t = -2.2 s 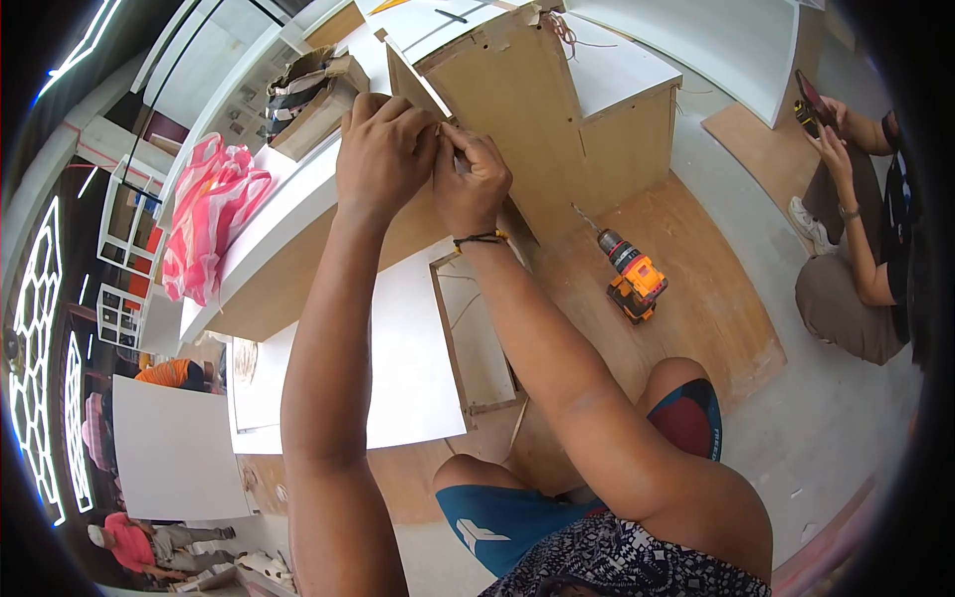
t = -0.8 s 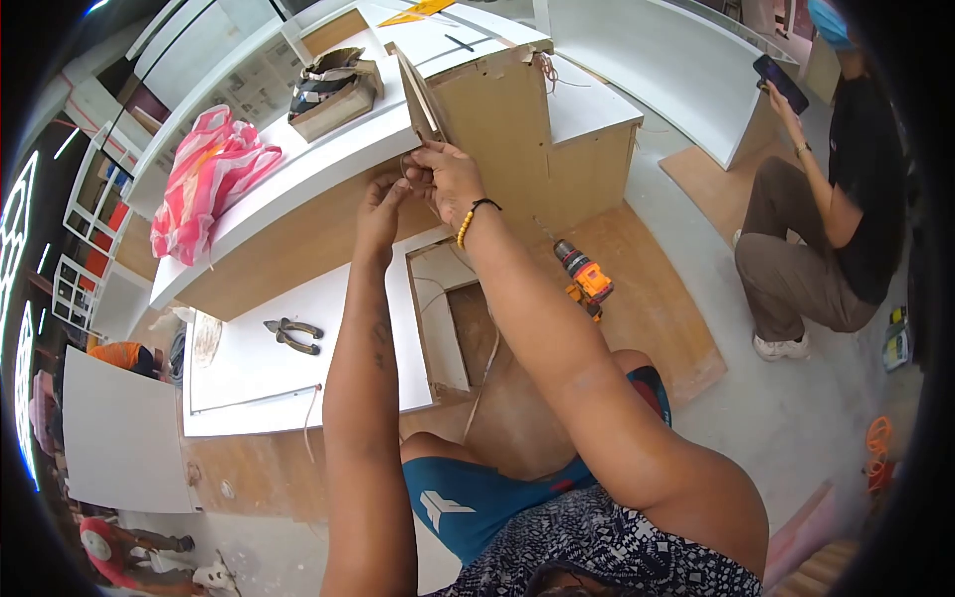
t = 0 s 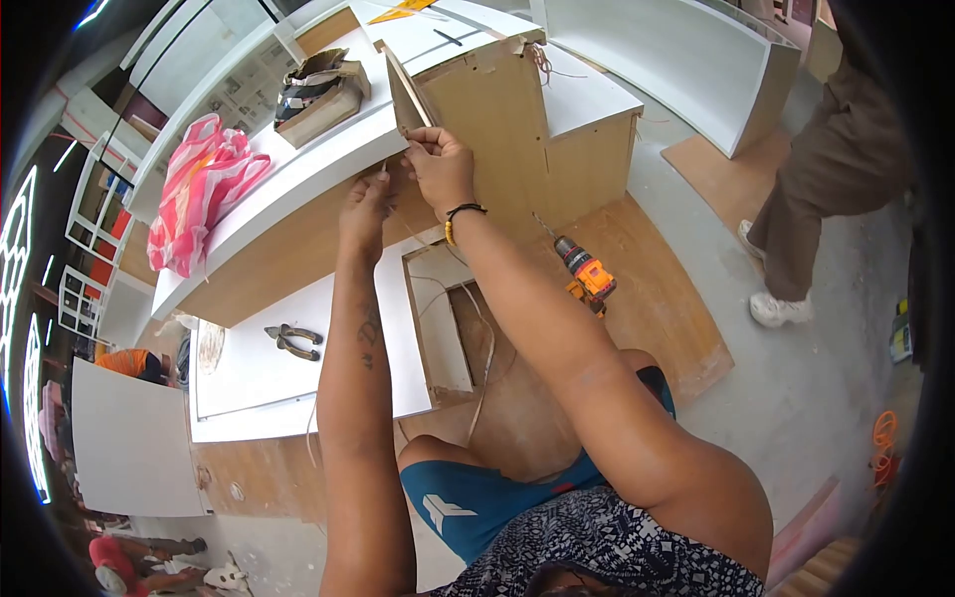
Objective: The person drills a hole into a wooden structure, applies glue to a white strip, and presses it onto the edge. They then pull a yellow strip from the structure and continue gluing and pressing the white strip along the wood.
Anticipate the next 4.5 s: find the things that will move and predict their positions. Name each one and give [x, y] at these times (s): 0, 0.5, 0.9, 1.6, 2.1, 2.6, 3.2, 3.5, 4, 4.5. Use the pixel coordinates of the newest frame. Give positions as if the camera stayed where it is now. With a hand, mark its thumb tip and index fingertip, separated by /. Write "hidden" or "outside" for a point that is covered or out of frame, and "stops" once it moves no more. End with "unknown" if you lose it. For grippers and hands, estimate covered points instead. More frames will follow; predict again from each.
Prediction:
white edge banding strip: [386, 172] [369, 186] [385, 185] [410, 195] [423, 200] [279, 137] [298, 154] stops
left hand: [382, 175]/[391, 177] [384, 169]/[382, 171] [400, 178]/[394, 178] [424, 197]/[412, 177] [429, 208]/[414, 192] [287, 124]/[280, 129] [286, 176]/[278, 179] [294, 148]/[286, 152] stops
right hand: [408, 142]/[407, 139] [426, 157]/[427, 150] [554, 248]/[561, 232] [572, 278]/[585, 252] [572, 279]/[590, 243] [589, 364]/[618, 318] [392, 92]/[422, 63] [335, 74]/[375, 55] [342, 89]/[365, 86] [441, 86]/[457, 89]

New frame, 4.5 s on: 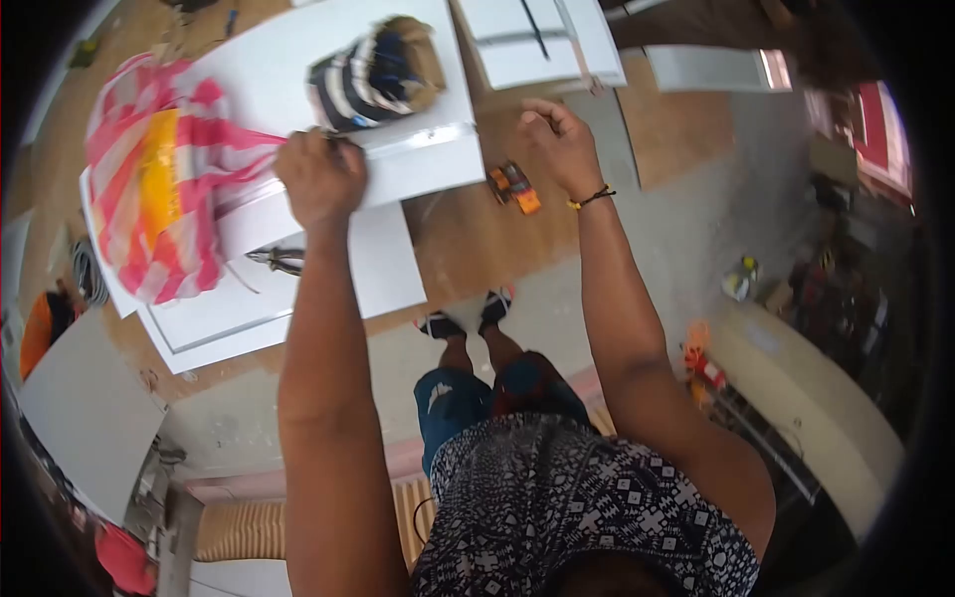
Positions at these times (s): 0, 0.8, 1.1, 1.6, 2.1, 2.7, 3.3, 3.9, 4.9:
left hand: [342, 143]/[329, 144] [343, 147]/[327, 146] [337, 152]/[321, 150] [338, 144]/[316, 147] [336, 148]/[319, 148] [340, 150]/[326, 149] [340, 149]/[326, 148] [338, 148]/[323, 146] [357, 170]/[331, 162]
right hand: [520, 123]/[522, 109] [519, 205]/[533, 178] [518, 214]/[534, 190] [517, 226]/[534, 207] [509, 237]/[531, 216] [502, 276]/[522, 250] [497, 287]/[517, 254] [515, 325]/[531, 295] [562, 354]/[577, 327]

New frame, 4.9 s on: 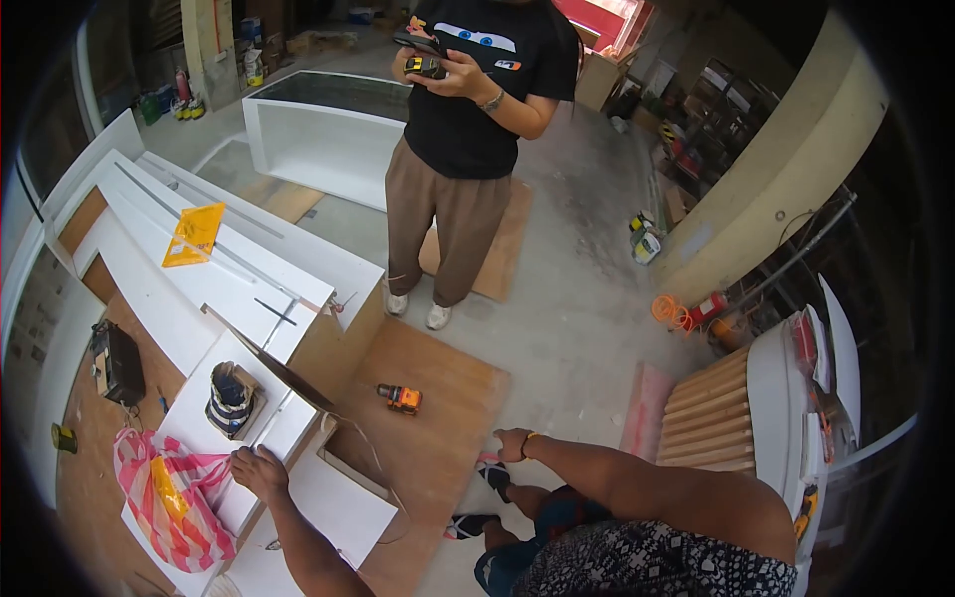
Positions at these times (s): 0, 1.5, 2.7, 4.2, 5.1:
translucent white glue bottle: hidden hidden hidden [184, 588] outside
left hand: [260, 449]/[247, 452] [496, 592]/[485, 596] outside [184, 584]/[180, 587] [357, 595]/[350, 588]
right hand: [498, 458]/[497, 433] [568, 494]/[575, 486] [505, 454]/[506, 448] outside/[188, 587] [359, 596]/[334, 586]

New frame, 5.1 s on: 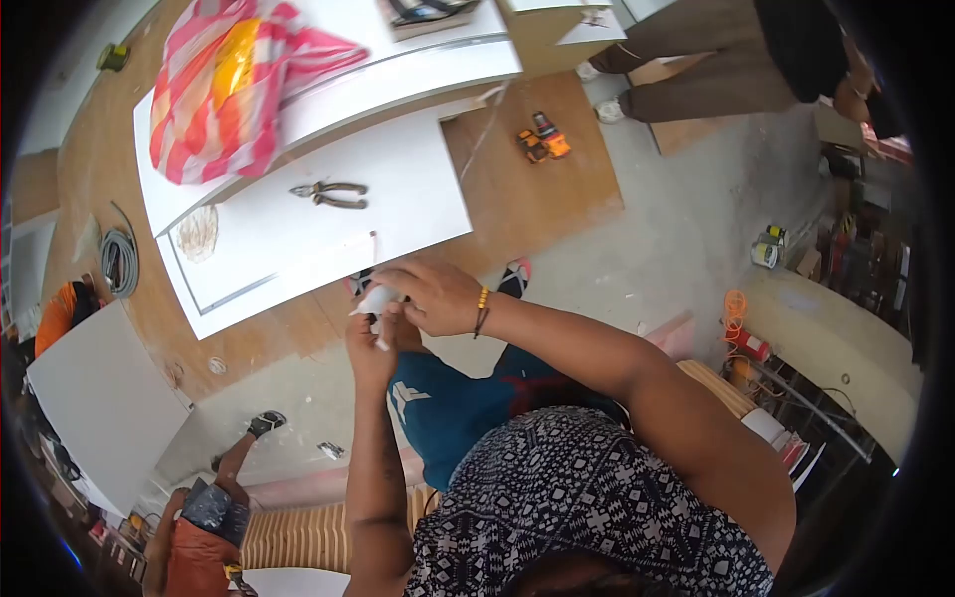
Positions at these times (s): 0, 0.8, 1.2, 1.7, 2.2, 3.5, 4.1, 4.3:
white edge banding strip: hidden [493, 98] [495, 94] [500, 117] [500, 118] [509, 118] stops
translucent white glue bottle: [378, 301] [608, 208] [583, 192] [571, 144] [535, 94] [544, 81] [556, 90] [567, 97]
left hand: [392, 304]/[384, 290] [510, 111]/[482, 91] [514, 94]/[502, 87] [501, 103]/[506, 102] [514, 110]/[507, 107] [520, 124]/[513, 123] stops
right hand: [397, 308]/[377, 276] [598, 213]/[612, 195] [571, 196]/[579, 179] [550, 142]/[563, 132] [511, 96]/[523, 90] [519, 81]/[527, 76] [537, 88]/[544, 84] [557, 102]/[567, 87]

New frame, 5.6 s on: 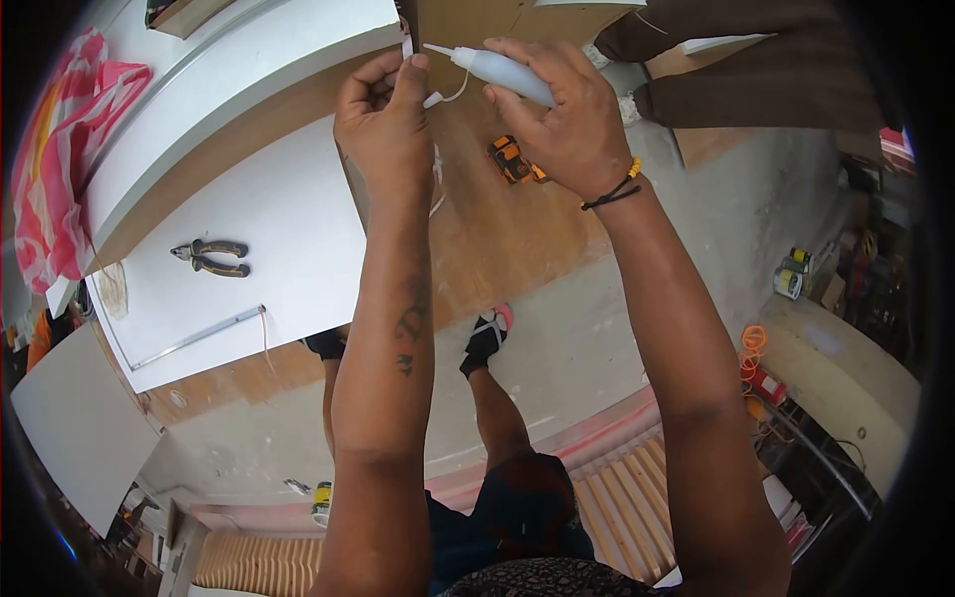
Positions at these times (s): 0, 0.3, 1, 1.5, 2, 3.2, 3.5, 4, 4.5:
white edge banding strip: [407, 54] [411, 55] [419, 54] [415, 85] [417, 87] stops
translucent white glue bottle: [504, 73] [492, 62] [486, 57] [484, 58] [475, 58] [468, 67] [467, 70] [465, 70] [467, 79]
left hand: [418, 56]/[400, 60] [424, 56]/[407, 57] [431, 68]/[427, 68] [430, 80]/[415, 71] [434, 81]/[415, 72] stops
right hand: [498, 90]/[496, 48] [490, 80]/[486, 39] [495, 76]/[486, 31] [497, 78]/[485, 32] [499, 77]/[482, 32] [493, 78]/[478, 40] [492, 82]/[477, 44] [491, 82]/[477, 46] [491, 87]/[480, 55]

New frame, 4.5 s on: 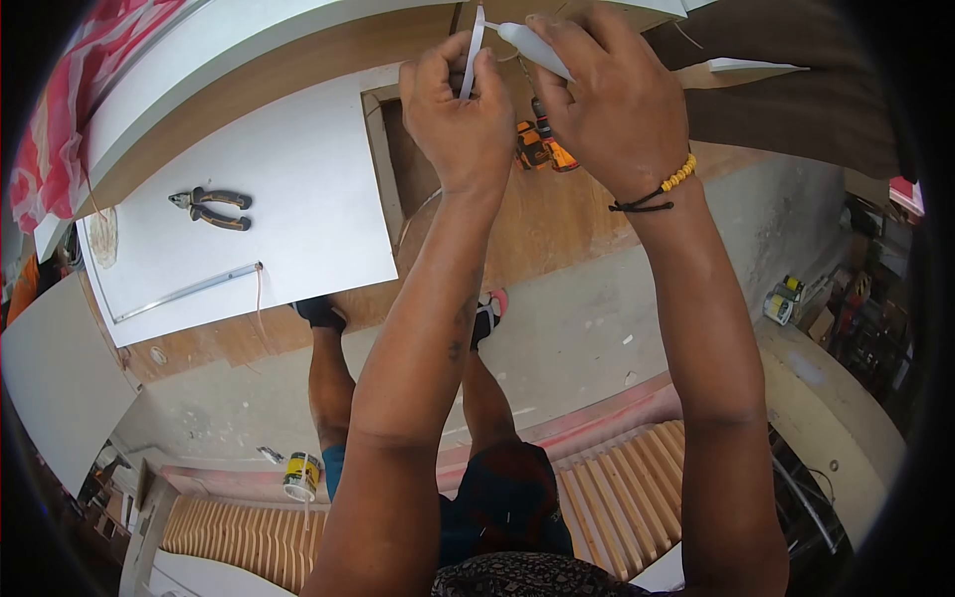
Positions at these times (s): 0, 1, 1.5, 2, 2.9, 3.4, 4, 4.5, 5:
white edge banding strip: [473, 57] [477, 79] [470, 94] [463, 96] [450, 108] [410, 105] [394, 90] [390, 56] [406, 52]
translucent white glue bottle: [536, 49] [533, 55] [525, 66] [519, 93] [517, 112] outside outside stops
left hand: [491, 52]/[474, 43] [496, 83]/[473, 80] [487, 99]/[465, 96] [478, 102]/[461, 97] [465, 112]/[445, 100] [428, 106]/[405, 90] [408, 97]/[382, 82] [374, 75]/[359, 64] [386, 75]/[366, 63]
right hand: [558, 62]/[553, 29] [558, 76]/[551, 34] [550, 86]/[541, 44] [541, 104]/[521, 64] [526, 123]/[521, 83] outside [504, 23]/[523, 3] [467, 24]/[477, 5] outside/[463, 1]

